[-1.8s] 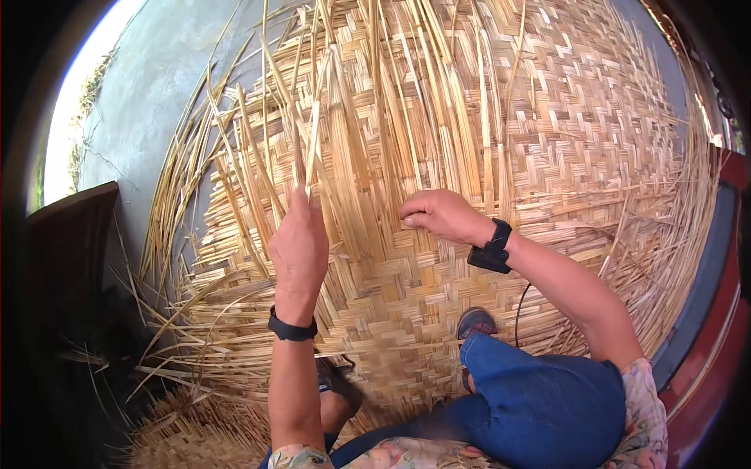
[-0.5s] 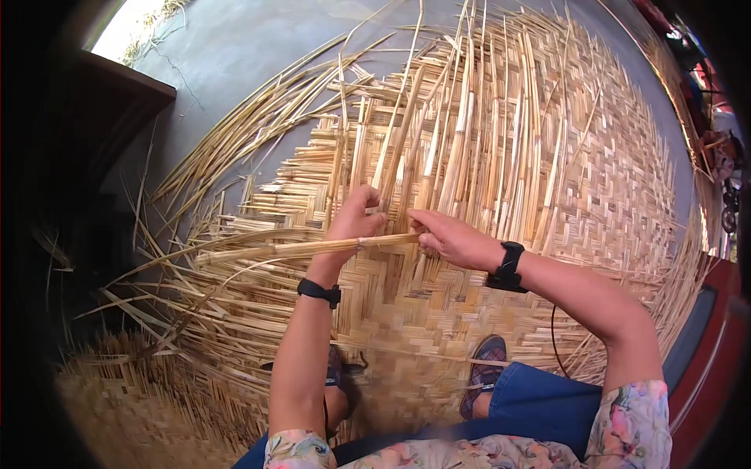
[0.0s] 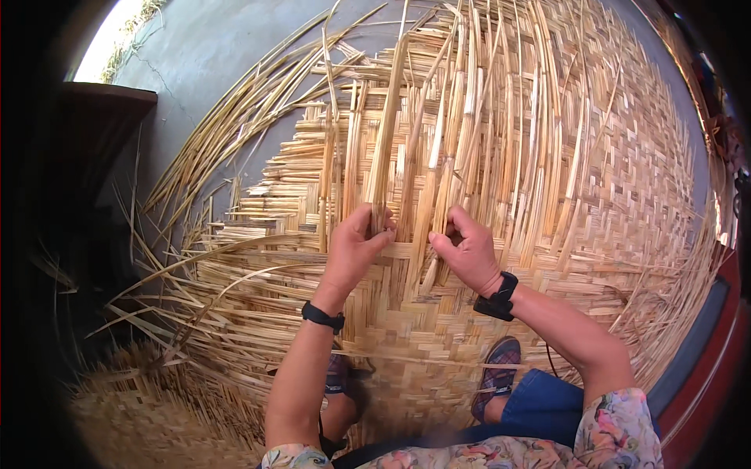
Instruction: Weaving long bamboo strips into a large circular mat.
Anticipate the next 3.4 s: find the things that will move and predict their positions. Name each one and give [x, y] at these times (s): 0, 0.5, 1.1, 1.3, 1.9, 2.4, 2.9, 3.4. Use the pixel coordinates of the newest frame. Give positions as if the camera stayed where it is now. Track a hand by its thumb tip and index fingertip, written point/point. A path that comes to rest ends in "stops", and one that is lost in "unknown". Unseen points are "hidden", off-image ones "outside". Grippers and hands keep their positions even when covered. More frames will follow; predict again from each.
flat split bamboo strip: [323, 244] [317, 214] [286, 236] [287, 239] [316, 177] [288, 233] [299, 233] hidden
left hand: [391, 237]/[389, 220] [334, 232]/[314, 219] [296, 229]/[287, 222] [312, 242]/[303, 216] [342, 216]/[340, 202] [308, 224]/[309, 216] [298, 219]/[294, 214] [434, 251]/[429, 213]
right hand: [429, 241]/[433, 236] [401, 230]/[404, 230] [396, 230]/[395, 210] [363, 239]/[363, 227] [362, 249]/[365, 242] [365, 217]/[358, 204] [405, 270]/[405, 229] [572, 267]/[570, 259]

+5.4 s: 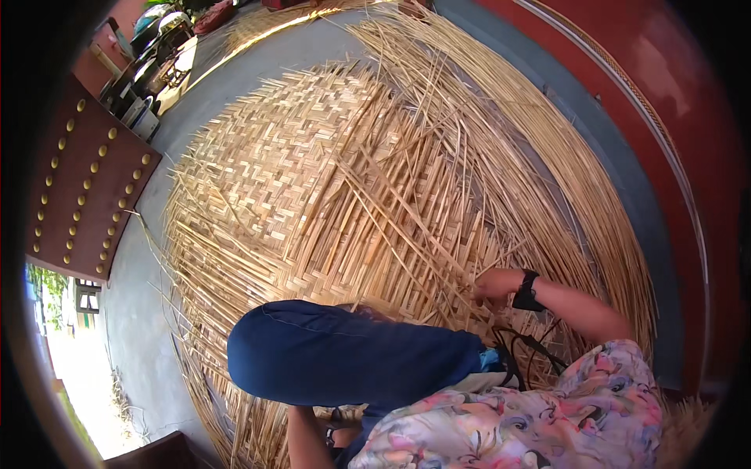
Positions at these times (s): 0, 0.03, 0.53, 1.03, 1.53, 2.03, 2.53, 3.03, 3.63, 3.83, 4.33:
very long thin bamboo strip: [458, 270] [451, 259] [382, 193] [234, 330] [238, 329] [215, 316] [254, 302] [300, 221] [303, 224] [306, 223] [242, 272]
left hand: [315, 358]/[286, 345] [314, 358]/[285, 346] [202, 344]/[236, 290] [208, 347]/[207, 343] [226, 350]/[222, 353] [214, 339]/[213, 340] [247, 312]/[245, 311] [254, 294]/[255, 295] [258, 290]/[256, 290] [256, 287]/[254, 288] [225, 284]/[224, 280]
right hand: [467, 290]/[482, 294] [464, 286]/[478, 293] [332, 248]/[315, 282] [356, 194]/[347, 204] [250, 265]/[247, 256] [221, 292]/[222, 286] [260, 292]/[263, 289] [263, 246]/[265, 245] [257, 249]/[259, 250] [260, 258]/[261, 264] [259, 265]/[263, 263]

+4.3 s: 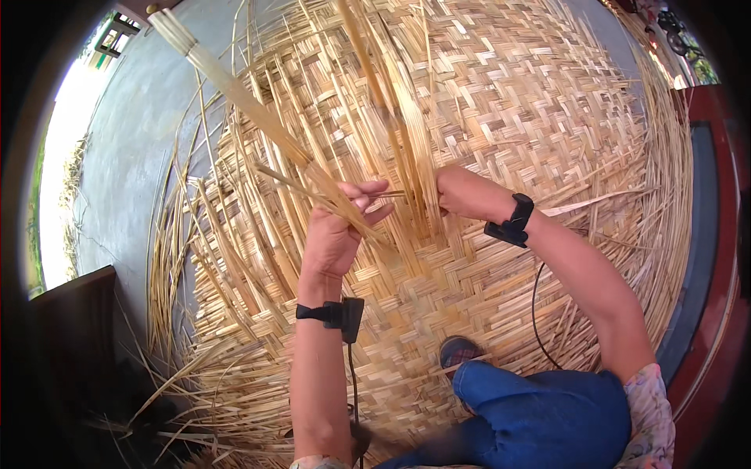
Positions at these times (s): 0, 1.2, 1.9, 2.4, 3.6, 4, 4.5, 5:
very long thin bamboo strip: [397, 195] [422, 235] [344, 271] [323, 233] [284, 298] [245, 275] [258, 269] [240, 277]
left hand: [362, 195]/[364, 184] [327, 282]/[327, 275] [258, 297]/[257, 279] [298, 221]/[311, 219] [247, 332]/[250, 329] [265, 264]/[270, 253] [289, 280]/[290, 270] [281, 284]/[284, 278]
right hand: [424, 203]/[427, 201] [459, 222]/[474, 218] [424, 242]/[421, 219] [380, 271]/[388, 266] [416, 262]/[380, 254] [312, 299]/[294, 289] [316, 304]/[318, 296] [297, 252]/[302, 240]

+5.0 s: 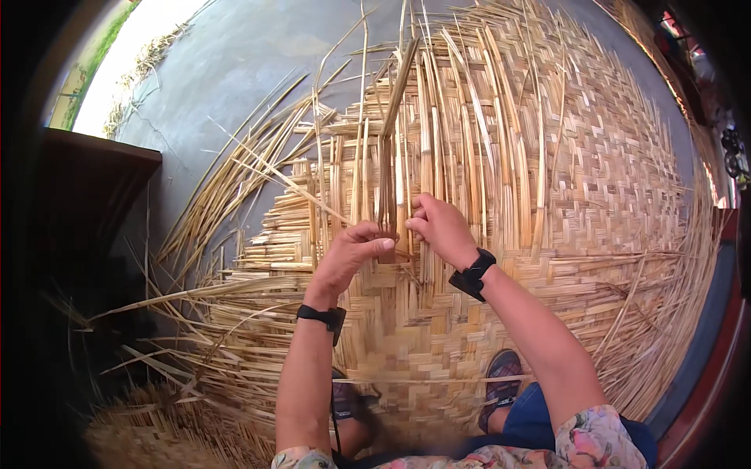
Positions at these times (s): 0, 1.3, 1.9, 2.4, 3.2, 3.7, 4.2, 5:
very long thin bamboo strip: [340, 219] [308, 295] [382, 144] [250, 279] hidden hidden hidden hidden
left hand: [392, 242]/[393, 238] [310, 236]/[308, 231] [344, 242]/[343, 218] [302, 257]/[298, 248] [255, 180]/[249, 173] [229, 205]/[225, 203] [219, 224]/[215, 227] [208, 194]/[210, 194]
right hand: [410, 221]/[418, 212] [365, 265]/[368, 262] [358, 253]/[362, 249] [367, 252]/[365, 239] [393, 305]/[387, 305] [398, 301]/[391, 302] [394, 302]/[388, 303] [392, 305]/[385, 307]

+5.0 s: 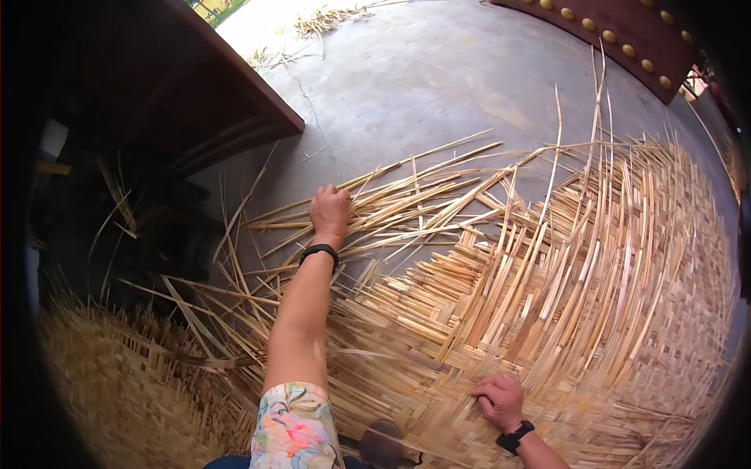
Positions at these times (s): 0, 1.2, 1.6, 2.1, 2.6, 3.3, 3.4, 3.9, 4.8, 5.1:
short bamboo strip: hidden hidden [430, 200] [514, 384] [495, 382] [481, 373] [501, 381] [477, 406] [476, 412] [489, 426]
medium tapered bamboo strip: hidden hidden hidden hidden hidden hidden hidden hidden [430, 238] [563, 289]
left hand: [346, 198]/[347, 198] [409, 203]/[405, 197] [419, 218]/[414, 215] [525, 404]/[522, 378] [491, 369]/[488, 362] [483, 362]/[479, 355] [474, 331]/[470, 323] [381, 241]/[373, 236] [386, 228]/[389, 221] [518, 285]/[523, 260]
right hand: [483, 395]/[478, 395] [478, 395]/[477, 395] [478, 394]/[476, 393] [532, 377]/[530, 364] [514, 411]/[517, 406] [506, 404]/[511, 403] [517, 407]/[520, 406] [507, 417]/[515, 418] [503, 424]/[512, 423] [566, 367]/[567, 363]

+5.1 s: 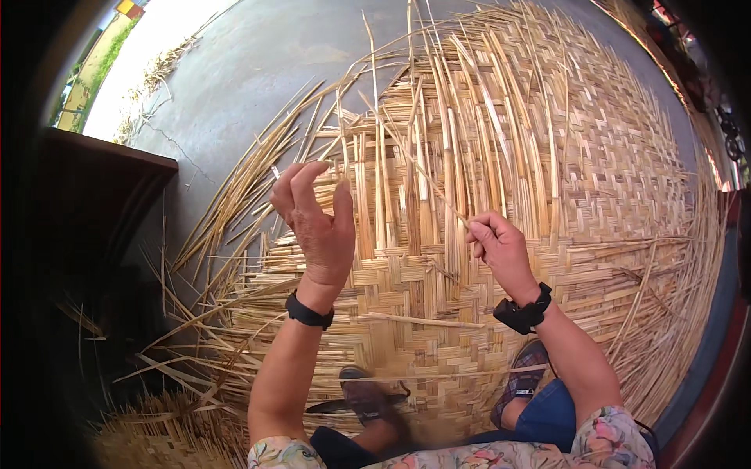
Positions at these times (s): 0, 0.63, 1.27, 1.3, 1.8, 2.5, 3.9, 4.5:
medium tapered bamboo strip: [417, 166] [421, 243] [393, 268] [391, 266] [379, 267] [506, 191] [414, 175] [408, 179]
left hand: [345, 182]/[321, 158] [444, 261]/[437, 254] [414, 268]/[406, 267] [406, 264]/[398, 263] [393, 263]/[384, 263] [342, 246]/[339, 236] [397, 247]/[389, 242] [403, 271]/[401, 263]
right hand: [468, 235]/[468, 232] [469, 276]/[466, 279] [446, 314]/[448, 318] [444, 317]/[446, 321] [428, 313]/[431, 316] [414, 257]/[412, 254] [407, 203]/[409, 192] [429, 214]/[431, 203]

